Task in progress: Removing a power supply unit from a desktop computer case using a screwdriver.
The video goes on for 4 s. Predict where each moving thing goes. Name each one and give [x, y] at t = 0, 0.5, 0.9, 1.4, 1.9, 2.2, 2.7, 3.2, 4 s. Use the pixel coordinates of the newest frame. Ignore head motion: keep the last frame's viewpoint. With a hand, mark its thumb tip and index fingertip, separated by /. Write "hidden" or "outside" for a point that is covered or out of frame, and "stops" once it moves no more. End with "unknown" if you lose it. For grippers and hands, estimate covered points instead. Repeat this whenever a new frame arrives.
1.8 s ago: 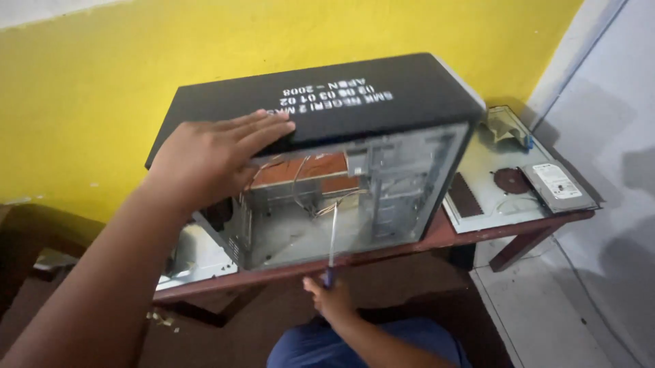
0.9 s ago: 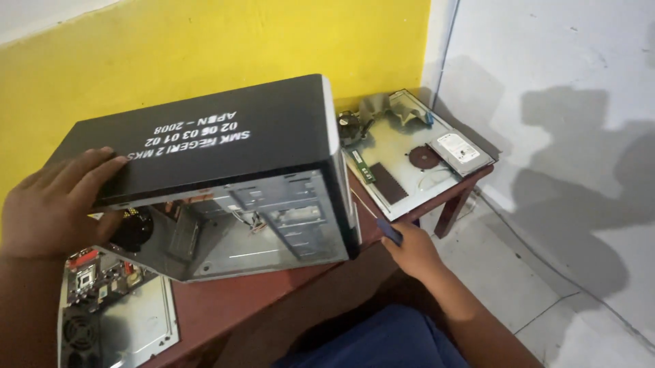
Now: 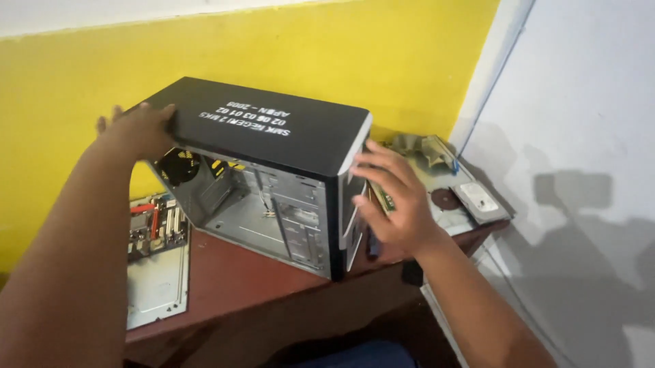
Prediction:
black desktop computer case: [261, 179] [258, 175] [253, 180] [256, 178] [251, 171] stops
black front panel with cables: [354, 199] [346, 187] [338, 191] [332, 191] [335, 186] [337, 184] [332, 184] [327, 187] [362, 195]
left hand: [168, 141]/[179, 109] [245, 109]/[224, 103] [240, 115]/[221, 105] [245, 109]/[223, 104] [314, 114]/[292, 102] [313, 115]/[292, 102] [311, 115]/[293, 101] [311, 118]/[293, 103] [317, 116]/[295, 96]
right hand: [355, 197]/[351, 173] [312, 179]/[319, 168] [306, 181]/[317, 172] [308, 183]/[325, 164] [314, 183]/[337, 169] [314, 185]/[340, 172] [310, 178]/[339, 169] [305, 177]/[335, 166] [383, 191]/[390, 193]

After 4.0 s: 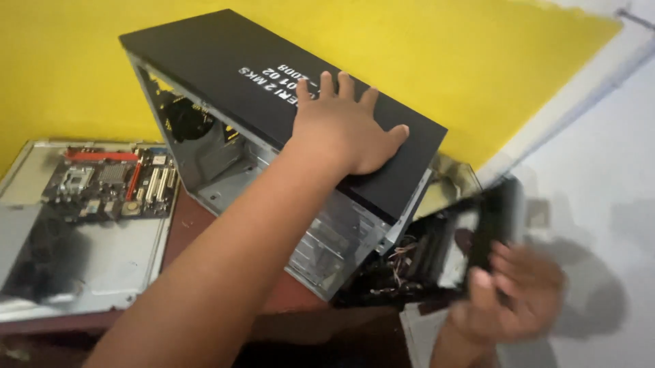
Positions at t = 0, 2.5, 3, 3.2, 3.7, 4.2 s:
black desktop computer case: [278, 153] [264, 174] stops
black front panel with cables: [440, 250] hidden hidden hidden outside outside
left hand: [414, 124]/[378, 82] [410, 277]/[390, 244] outside/[451, 353] outside outside outside

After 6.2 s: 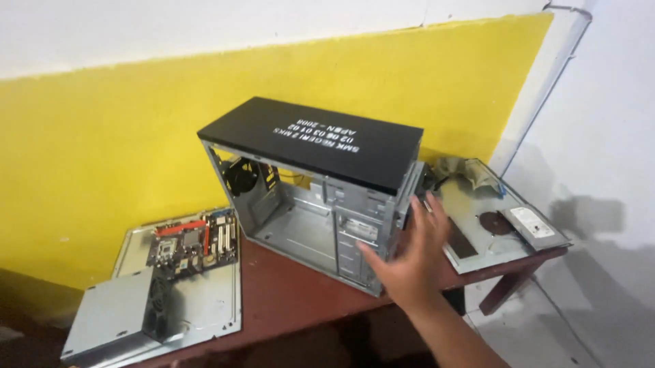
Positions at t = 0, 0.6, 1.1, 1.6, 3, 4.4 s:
black desktop computer case: [310, 196] [335, 200] [351, 200] [342, 199] [337, 198] [336, 199]
blue-handled screwdriver: [416, 251] [416, 251] [434, 268] [458, 275] [417, 271] [429, 267]
right hand: [364, 243]/[411, 202] [414, 196]/[438, 158] [437, 241]/[436, 237] [456, 287]/[454, 287] [419, 283]/[404, 285] [435, 276]/[424, 287]

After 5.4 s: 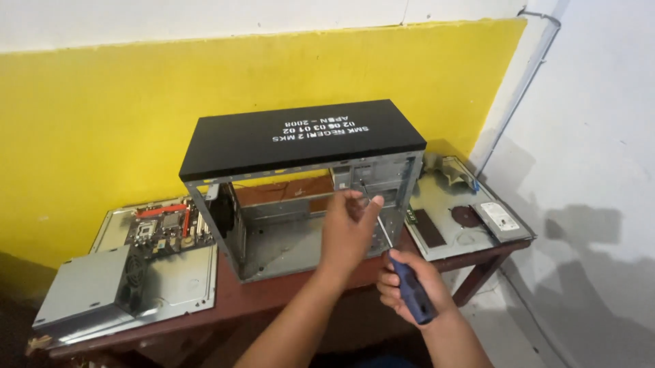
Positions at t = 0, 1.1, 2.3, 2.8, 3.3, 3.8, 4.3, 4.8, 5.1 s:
blue-handled screwdriver: [395, 256] [376, 250] [377, 251] [386, 253] [384, 256] [377, 255] [394, 301] [405, 342] [415, 278]
left hand: [373, 197]/[363, 197] [367, 198]/[379, 189] [364, 199]/[373, 189] [367, 196]/[375, 190] [367, 195]/[372, 191] [364, 175]/[370, 182] [328, 211]/[344, 215] [290, 317]/[292, 326] [324, 291]/[326, 294]
right hand: [391, 253]/[394, 267] [383, 271]/[360, 266] [383, 276]/[363, 266] [400, 269]/[370, 260] [392, 262]/[367, 263] [372, 271]/[366, 258] [387, 323]/[383, 301] [404, 356]/[397, 342] [410, 288]/[402, 274]

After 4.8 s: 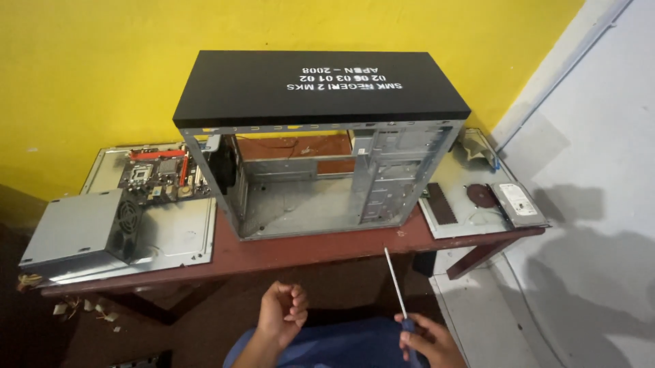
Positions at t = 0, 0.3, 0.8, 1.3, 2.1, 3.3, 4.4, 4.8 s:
blue-handled screwdriver: [406, 319] [429, 261] [438, 234] [437, 235] [441, 235] [451, 227] [441, 227] [436, 236]
left hand: [291, 284]/[293, 292] [329, 262]/[332, 266] [363, 244]/[365, 251] [419, 181]/[423, 185] [430, 168]/[441, 170] [435, 159]/[453, 162] [420, 155]/[445, 163] [426, 156]/[451, 168]
right hand: [404, 333]/[397, 318] [424, 272]/[416, 255] [432, 246]/[423, 227] [431, 247]/[422, 229] [461, 249]/[416, 237] [468, 243]/[425, 232] [454, 243]/[425, 244] [441, 250]/[419, 254]

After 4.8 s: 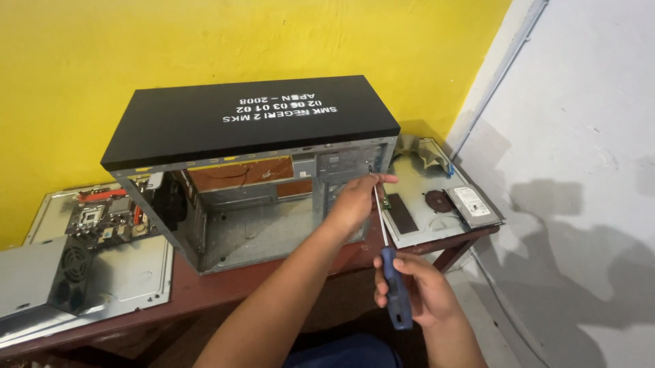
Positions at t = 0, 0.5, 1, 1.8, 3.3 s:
right hand: [393, 261]/[374, 267] [398, 257]/[378, 262] [402, 256]/[380, 261] [411, 247]/[372, 262] [396, 243]/[374, 256]

